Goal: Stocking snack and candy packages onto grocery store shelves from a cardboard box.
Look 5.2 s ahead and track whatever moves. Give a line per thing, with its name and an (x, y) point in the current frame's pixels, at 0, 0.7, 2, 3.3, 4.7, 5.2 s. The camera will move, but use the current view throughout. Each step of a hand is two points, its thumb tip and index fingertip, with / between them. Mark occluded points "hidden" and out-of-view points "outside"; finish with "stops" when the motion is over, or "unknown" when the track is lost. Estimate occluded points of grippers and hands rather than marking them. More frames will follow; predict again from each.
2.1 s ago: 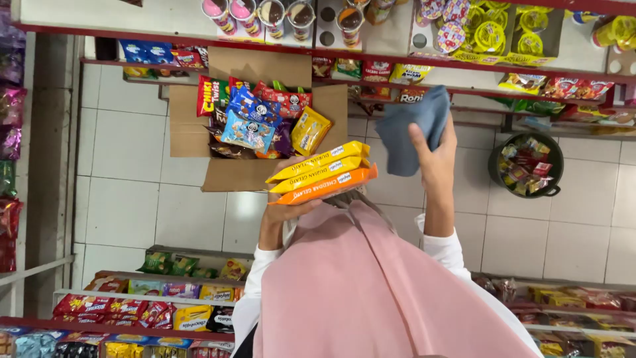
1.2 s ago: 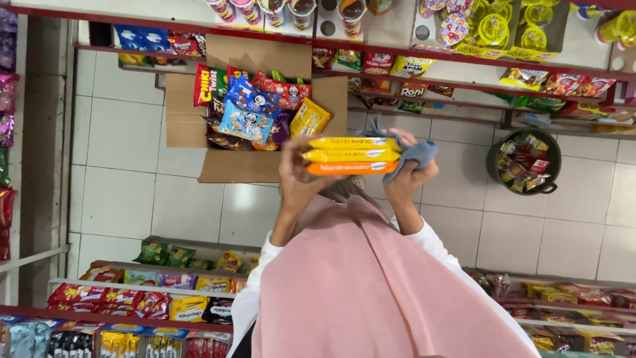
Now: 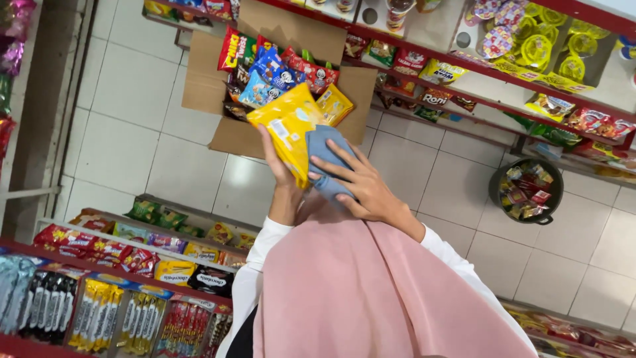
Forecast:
stack of yellow and orange Wafello packs: (291, 129) (213, 162) (400, 97) (387, 102) (496, 119) (621, 174)
blue-gray cleaning cloth: (332, 164) (327, 121) (314, 116) stops
black barcode scanner: hidden hidden outside (501, 140) outside outside
left hand: (258, 130)/(286, 108) (181, 173)/(202, 147) (401, 115)/(379, 82) (382, 124)/(368, 75) (499, 143)/(534, 143) (613, 186)/(614, 145)
right hand: (334, 197)/(313, 173) (336, 122)/(333, 118) outside (514, 170)/(510, 130) (497, 145)/(509, 130) (608, 205)/(632, 176)

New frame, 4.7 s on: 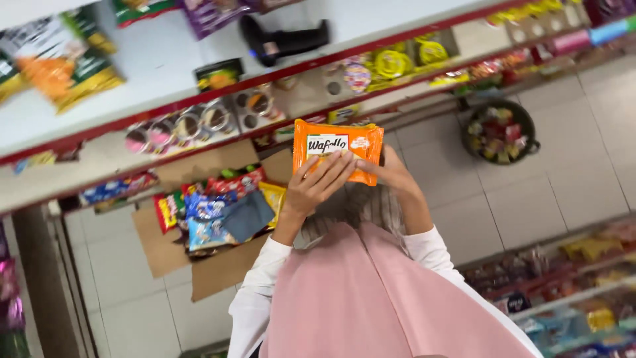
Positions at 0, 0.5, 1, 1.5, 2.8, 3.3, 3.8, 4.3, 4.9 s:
stack of yellow and orange Wafello packs: (338, 151) (441, 125) (551, 85) (541, 32) (555, 9) (557, 9) (546, 6) outside outside
left hand: (339, 172)/(354, 160) (455, 136)/(436, 107) (552, 89)/(596, 43) (550, 32)/outside outside outside (558, 24)/outside outside (538, 5)/outside
right hand: (362, 161)/(370, 142) (476, 145)/(475, 114) (607, 86)/(630, 53) (593, 32)/outside (615, 7)/outside (619, 5)/outside (620, 4)/outside outside (631, 1)/outside

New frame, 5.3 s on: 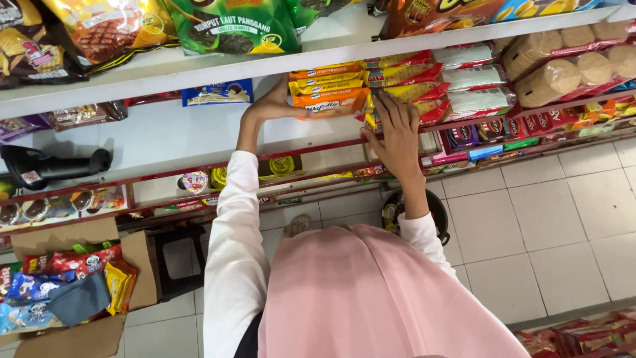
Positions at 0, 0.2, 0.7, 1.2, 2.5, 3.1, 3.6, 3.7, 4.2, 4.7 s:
stack of yellow and orange Wafello packs: (120, 286) (120, 286) (120, 286) (120, 286) (127, 305) (89, 301) (121, 296) (149, 296) (184, 353) (258, 294)
left hand: (312, 119)/(298, 66) (313, 122)/(278, 60) (301, 144)/(285, 123) (229, 286)/(219, 279) (103, 328)/(114, 325) (90, 316)/(105, 301) (108, 320)/(119, 299) (134, 322)/(141, 302) outside/(159, 324) (233, 297)/(239, 286)
right hand: (363, 128)/(377, 96) (365, 131)/(380, 98) (351, 155)/(360, 129) (302, 179)/(308, 157) (133, 302)/(149, 291) (90, 329)/(75, 320) (117, 321)/(139, 293) (142, 315)/(160, 297) outside/(194, 344) (265, 314)/(250, 299)

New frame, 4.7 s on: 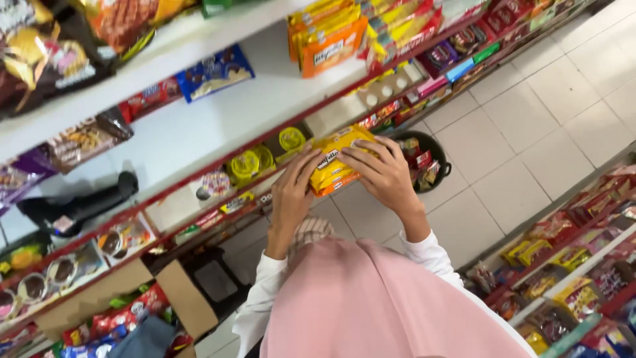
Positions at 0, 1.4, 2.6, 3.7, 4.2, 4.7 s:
stack of yellow and orange Wafello packs: (331, 42) (342, 24) (360, 24) (359, 30) stops
stack of yellow and orange Wafello packs: (341, 160) (378, 28) (375, 51) stops
blue-gray cleaning cloth: (144, 340) (144, 340) (144, 340) (144, 340) (144, 340) (165, 335)
left hand: (311, 185)/(323, 154) (280, 34)/(278, 41) (299, 57)/(305, 50) (261, 49)/(259, 45) (273, 134)/(268, 127) (187, 334)/(167, 337)
right hand: (355, 173)/(341, 155) (379, 55)/(371, 18) (438, 17)/(428, 2) (436, 26)/(424, 14) (423, 48)/(412, 50) (292, 180)/(280, 183)

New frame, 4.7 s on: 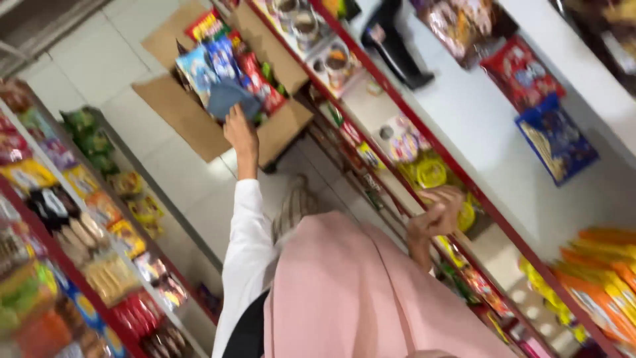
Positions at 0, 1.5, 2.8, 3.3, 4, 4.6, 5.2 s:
blue-gray cleaning cloth: (233, 99) (549, 160) (524, 201) (522, 177) (519, 146) (522, 131) (525, 117)
blue and red snack packets: (553, 137) (512, 108) (491, 141) (379, 120) (361, 121) (325, 116) (339, 120)
left hand: (242, 123)/(238, 106) (522, 72)/(530, 64) (499, 147)/(506, 138) (384, 114)/(389, 103) (365, 114)/(369, 105) (330, 104)/(334, 102) (345, 106)/(347, 102)
right hand: (440, 219)/(427, 202) (529, 139)/(568, 129) (510, 185)/(546, 185) (607, 169)/(612, 169) (526, 142)/(536, 129) (572, 121)/(599, 110) (506, 128)/(525, 108)

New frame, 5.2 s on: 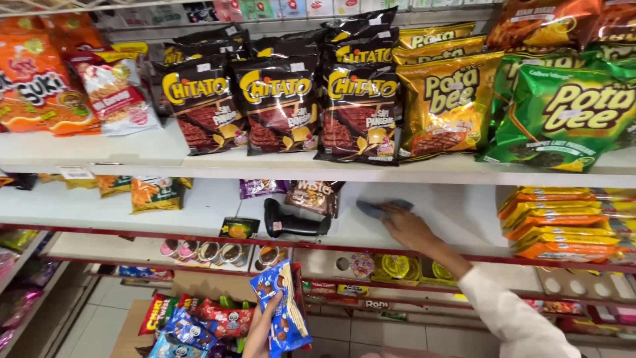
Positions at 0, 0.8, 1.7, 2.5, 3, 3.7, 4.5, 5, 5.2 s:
blue-gray cleaning cloth: (383, 208) hidden (492, 223) (404, 267) (453, 242) (409, 235) (375, 250) (355, 264) (320, 281)
blue and red snack packets: (282, 307) (297, 309) (332, 300) (294, 341) (295, 320) (287, 330) (291, 334) outside outside
left hand: (280, 293)/(282, 287) (295, 297)/(296, 293) (334, 287)/(335, 279) (293, 330)/(286, 317) (296, 309)/(297, 300) (286, 318)/(281, 306) (289, 323)/(290, 315) (259, 355)/(258, 344) outside
right hand: (383, 219)/(380, 201) (387, 179)/(386, 171) (458, 216)/(459, 202) (382, 267)/(384, 266) (453, 239)/(462, 237) (433, 214)/(435, 211) (369, 260)/(362, 245) (362, 250)/(355, 258) (338, 272)/(326, 266)

